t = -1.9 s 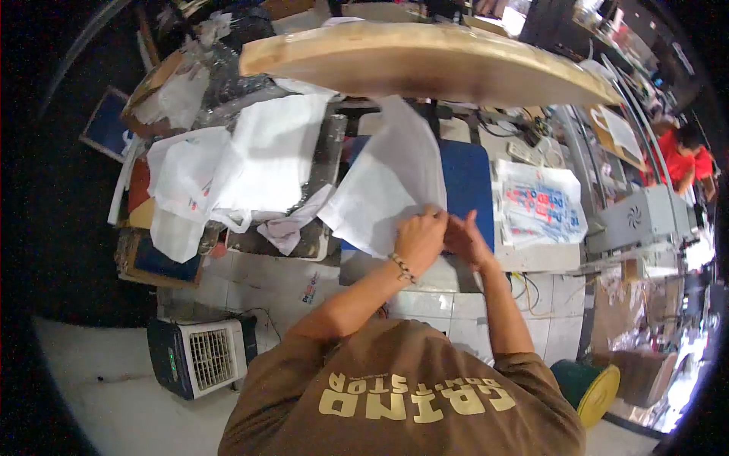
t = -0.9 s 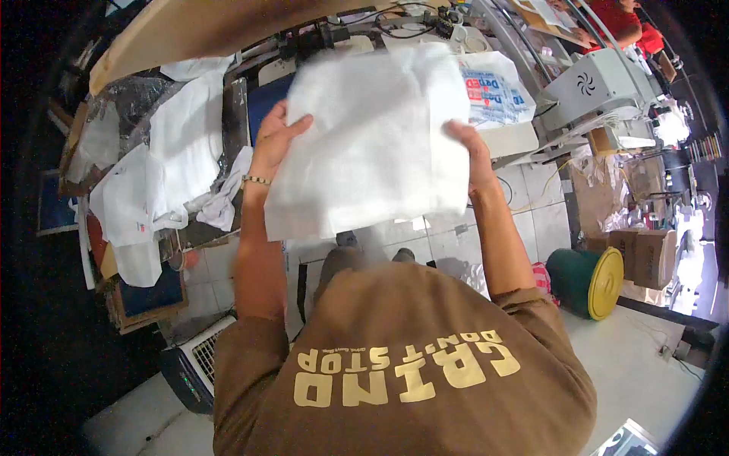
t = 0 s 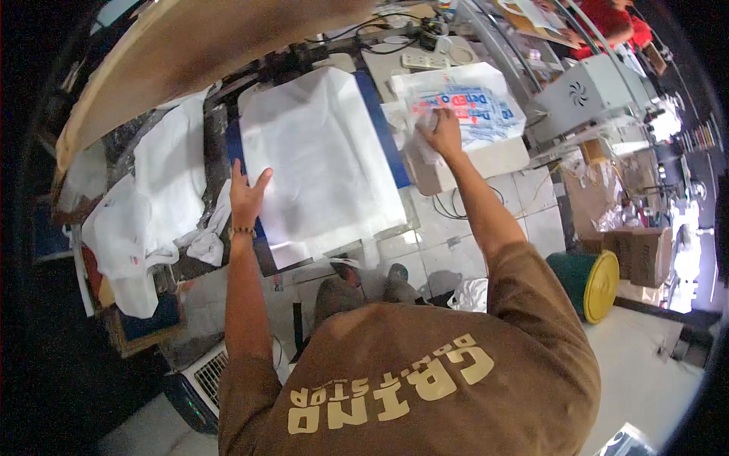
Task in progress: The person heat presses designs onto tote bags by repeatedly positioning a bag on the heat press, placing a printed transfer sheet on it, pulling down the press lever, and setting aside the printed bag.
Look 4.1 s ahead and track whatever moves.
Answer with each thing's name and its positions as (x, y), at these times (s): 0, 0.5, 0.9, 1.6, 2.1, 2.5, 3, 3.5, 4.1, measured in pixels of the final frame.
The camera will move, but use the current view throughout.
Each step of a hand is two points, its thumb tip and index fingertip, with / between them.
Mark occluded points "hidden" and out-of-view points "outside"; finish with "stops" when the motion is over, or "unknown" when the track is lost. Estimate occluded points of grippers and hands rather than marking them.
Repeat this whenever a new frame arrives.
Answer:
printed transfer sheet: (461, 109) (453, 104) (458, 105) (315, 165) (308, 159) (313, 158) hidden hidden hidden
heat press upper platen with lever: (216, 46) (216, 46) (216, 46) (216, 46) (240, 20) (249, 34) (333, 184) (332, 188) (321, 173)
left hand: (267, 172)/(242, 160) (282, 236)/(256, 220) (286, 236)/(268, 228) (270, 165)/(259, 153) unknown
right hand: (418, 125)/(432, 113) (419, 120)/(430, 117) (434, 111)/(441, 115) (315, 192)/(317, 165) (321, 185)/(314, 158) (320, 196)/(317, 169) (391, 372)/(414, 347) outside (315, 317)/(318, 284)

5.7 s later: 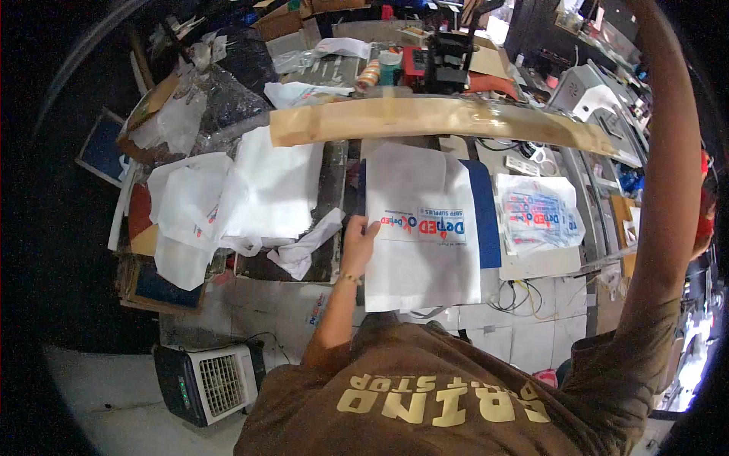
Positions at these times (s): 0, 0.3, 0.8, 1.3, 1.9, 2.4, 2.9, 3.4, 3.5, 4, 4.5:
white tote bag: hidden (294, 195) (189, 198) (187, 204) stops
white tote bag: (273, 188) (273, 188) (273, 188) (273, 182) (243, 170) (311, 223) (434, 279) (428, 228) (424, 227) (427, 230) (432, 226)
printed transfer sheet: hidden (292, 189) (191, 199) (208, 201) stops
printed transfer sheet: hidden hidden hidden hidden hidden hidden hidden hidden (545, 221) (542, 216) (481, 220)

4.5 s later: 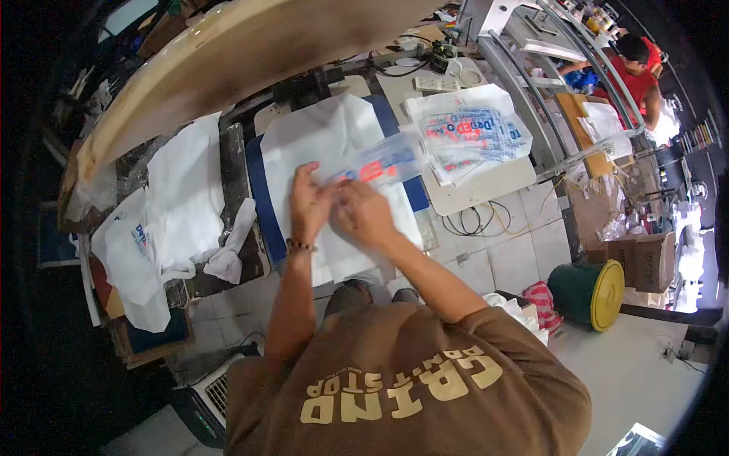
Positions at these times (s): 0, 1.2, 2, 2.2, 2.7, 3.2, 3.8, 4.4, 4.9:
printed transfer sheet: (374, 166) (340, 179) hidden hidden hidden hidden hidden hidden hidden
heat press upper platen with lever: (251, 59) (291, 84) (368, 223) (364, 223) (356, 231) (341, 195) hidden hidden hidden
right hand: (349, 204)/(349, 184) (332, 261)/(332, 239) (414, 326)/(419, 322) (421, 328)/(422, 325) (391, 365)/(396, 347) (360, 318)/(344, 301) unknown

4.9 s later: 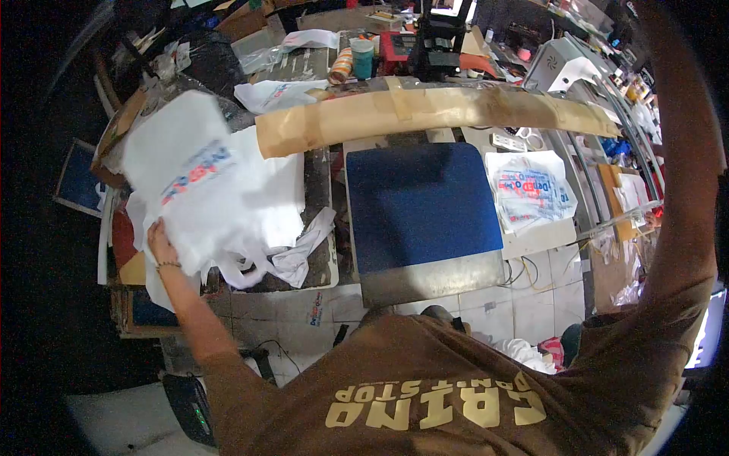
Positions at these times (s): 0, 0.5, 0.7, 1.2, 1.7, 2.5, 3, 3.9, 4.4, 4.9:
white tote bag: (273, 199) (273, 199) (252, 187) (267, 182) (466, 267) (418, 216) stops
printed transfer sheet: hidden hidden hidden hidden hidden (541, 192) (532, 186) (444, 215) (439, 210) (445, 211)
heat press upper platen with lever: hidden (435, 100) (426, 84) (426, 84) (426, 84) (426, 84) (426, 84) (426, 84) (439, 78) (434, 122)

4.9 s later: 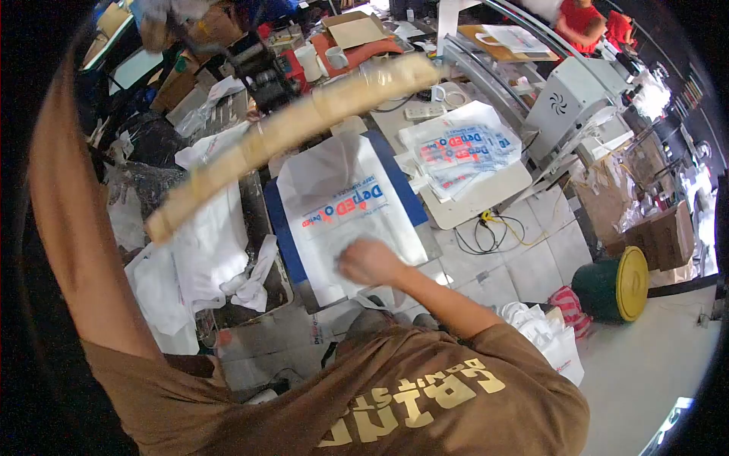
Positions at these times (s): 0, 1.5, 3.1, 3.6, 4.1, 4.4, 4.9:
white tote bag: (347, 217) hidden hidden (225, 250) (139, 283) (151, 296) (151, 296)
white tote bag: (211, 245) (211, 245) (211, 245) (211, 245) (211, 245) (207, 237) (185, 238)
printed transfer sheet: (344, 205) hidden hidden (217, 241) (139, 288) (148, 297) (148, 297)
heat press upper platen with lever: (296, 131) (349, 214) hidden (292, 99) stops
right hand: (346, 284)/(352, 277) (360, 335)/(363, 302) unknown

